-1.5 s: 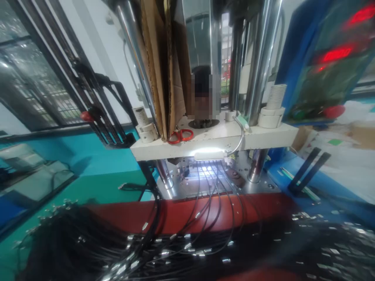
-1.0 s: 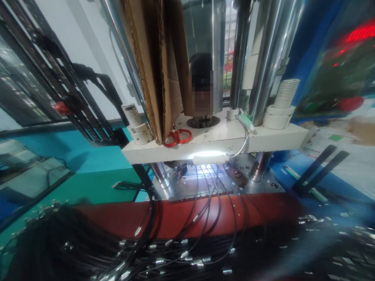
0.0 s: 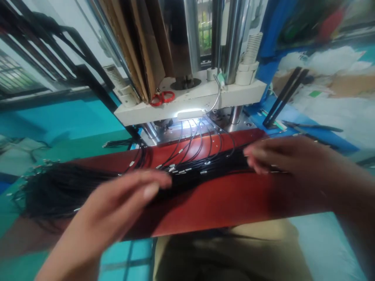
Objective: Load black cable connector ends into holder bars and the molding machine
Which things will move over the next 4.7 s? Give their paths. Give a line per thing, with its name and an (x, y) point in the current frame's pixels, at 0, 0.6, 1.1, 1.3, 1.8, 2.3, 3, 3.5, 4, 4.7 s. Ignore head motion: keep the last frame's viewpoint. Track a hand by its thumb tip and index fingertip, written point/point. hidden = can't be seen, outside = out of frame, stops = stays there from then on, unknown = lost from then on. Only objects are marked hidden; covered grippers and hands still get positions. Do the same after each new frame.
left hand: (155, 192)/(164, 184) (184, 135)/(182, 138) (173, 134)/(170, 126) (225, 199)/(237, 183) (193, 159)/(197, 159) (194, 159)/(190, 163) (199, 163)/(197, 159) (194, 164)/(195, 161) (193, 164)/(194, 163) (198, 185)/(193, 170)
right hand: (257, 157)/(255, 160) (207, 128)/(203, 129) (199, 116)/(186, 118) (193, 116)/(180, 117) (218, 148)/(208, 144) (216, 150)/(218, 157) (212, 145)/(213, 150) (216, 154)/(217, 158) (217, 154)/(218, 158) (219, 171)/(219, 163)

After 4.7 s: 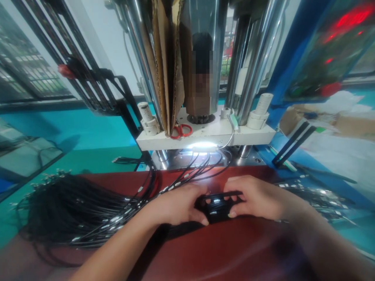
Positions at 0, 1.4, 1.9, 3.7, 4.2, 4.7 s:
bunch of black cables with metal connectors: (217, 197) (217, 199) (214, 197) (248, 212) (259, 196) (253, 197)
left hand: (210, 227)/(204, 207) (204, 216)/(202, 212) (205, 208)/(203, 205) (260, 238)/(250, 221) (265, 221)/(251, 205) (256, 210)/(247, 199)
right hand: (232, 213)/(231, 203) (228, 209)/(227, 204) (224, 210)/(220, 197) (289, 276)/(264, 226) (303, 176)/(271, 147) (291, 181)/(273, 149)

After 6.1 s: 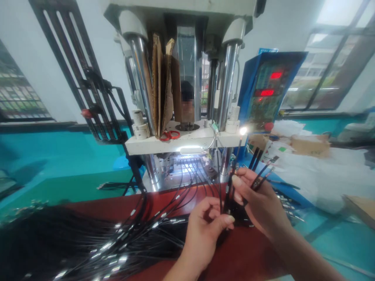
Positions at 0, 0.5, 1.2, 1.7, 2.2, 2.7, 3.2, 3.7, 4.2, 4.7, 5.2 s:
bunch of black cables with metal connectors: (229, 203) (232, 203) (236, 205) (235, 208) (232, 210) (237, 211) (239, 210) (230, 216) (227, 212) (227, 217) (226, 222)
left hand: (234, 217)/(226, 209) (226, 211)/(224, 207) (227, 217)/(221, 226) (225, 213)/(225, 228) (229, 222)/(226, 234) (218, 218)/(219, 228) (226, 220)/(220, 194) (238, 250)/(237, 237) (237, 220)/(234, 217) (227, 211)/(228, 214) (220, 199)/(236, 212)
right hand: (232, 178)/(231, 178) (232, 175)/(232, 183) (237, 170)/(230, 169) (228, 175)/(226, 165) unknown

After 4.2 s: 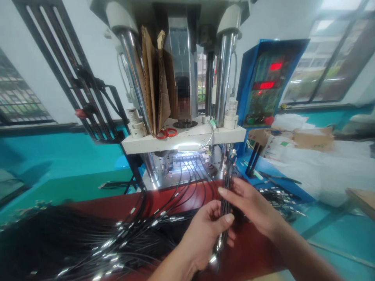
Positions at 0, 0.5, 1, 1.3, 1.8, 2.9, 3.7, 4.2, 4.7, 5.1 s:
bunch of black cables with metal connectors: (225, 209) (225, 214) (224, 218) (225, 217) (227, 218) (219, 240) (237, 239) (233, 241) (227, 239) (230, 241)
metal holder bar: hidden hidden hidden hidden hidden hidden hidden hidden (197, 180) (216, 182)
left hand: (235, 217)/(231, 213) (225, 207)/(226, 210) (217, 196)/(234, 209) (222, 204)/(225, 195) (231, 213)/(222, 197) (230, 243)/(230, 245) (251, 244)/(251, 243) (238, 220)/(241, 221) (232, 225)/(231, 224) (236, 225)/(236, 223)
right hand: (221, 189)/(220, 189) (222, 200)/(229, 208) (230, 195)/(224, 190) (230, 193)/(228, 196) (224, 200)/(225, 198) (211, 214)/(216, 218) (223, 185)/(222, 194) (220, 195)/(215, 203) (198, 183)/(201, 182) (226, 185)/(224, 181)

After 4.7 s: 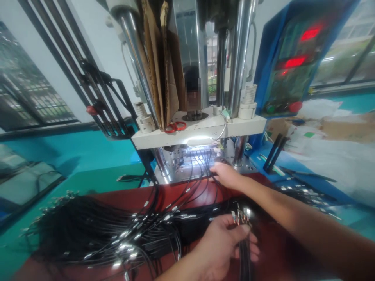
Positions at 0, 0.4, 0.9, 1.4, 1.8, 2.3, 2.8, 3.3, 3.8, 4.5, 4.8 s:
bunch of black cables with metal connectors: (244, 240) (247, 243) (248, 243) (248, 246) (248, 246) (248, 245) (248, 247) (245, 243) (251, 247) (251, 250) (251, 250)
metal holder bar: (208, 175) (229, 177) (263, 189) (257, 199) (255, 200) (252, 199) (249, 197) (268, 203) (263, 204) (252, 201) (252, 202)
left hand: (249, 226)/(248, 224) (254, 227)/(254, 223) (267, 230)/(258, 225) (267, 238)/(264, 234) (266, 240)/(272, 244) (267, 239)/(270, 242) (268, 234)/(271, 246) (253, 214)/(259, 221) (269, 224)/(267, 236) (272, 230)/(268, 240) (271, 230)/(267, 239)
right hand: (210, 178)/(213, 178) (241, 181)/(238, 177) (279, 214)/(269, 199) (273, 208)/(257, 202) (269, 209)/(255, 204) (268, 211)/(255, 203) (265, 215)/(253, 204) (288, 215)/(272, 207) (279, 215)/(267, 206) (272, 216)/(259, 207) (272, 218)/(258, 206)

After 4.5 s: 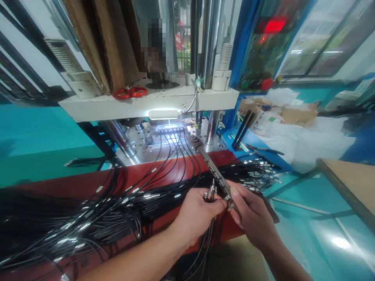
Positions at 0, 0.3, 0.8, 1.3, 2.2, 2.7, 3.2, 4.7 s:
bunch of black cables with metal connectors: (210, 220) (210, 220) (209, 217) (209, 219) (208, 219) (209, 221) (209, 224) (207, 227)
metal holder bar: (217, 176) (216, 177) (224, 178) (221, 176) (233, 174) (225, 179) (222, 181) (217, 185)
left hand: (230, 200)/(226, 209) (229, 200)/(225, 208) (222, 192)/(219, 196) (226, 195)/(223, 201) (220, 188)/(220, 197) (222, 188)/(222, 193) (225, 190)/(220, 205) (217, 192)/(214, 200)
right hand: (232, 188)/(222, 181) (231, 190)/(222, 180) (238, 189)/(229, 183) (234, 188)/(226, 182) (244, 193)/(237, 184) (240, 192)/(233, 184) (237, 193)/(230, 185) (236, 196)/(226, 190)

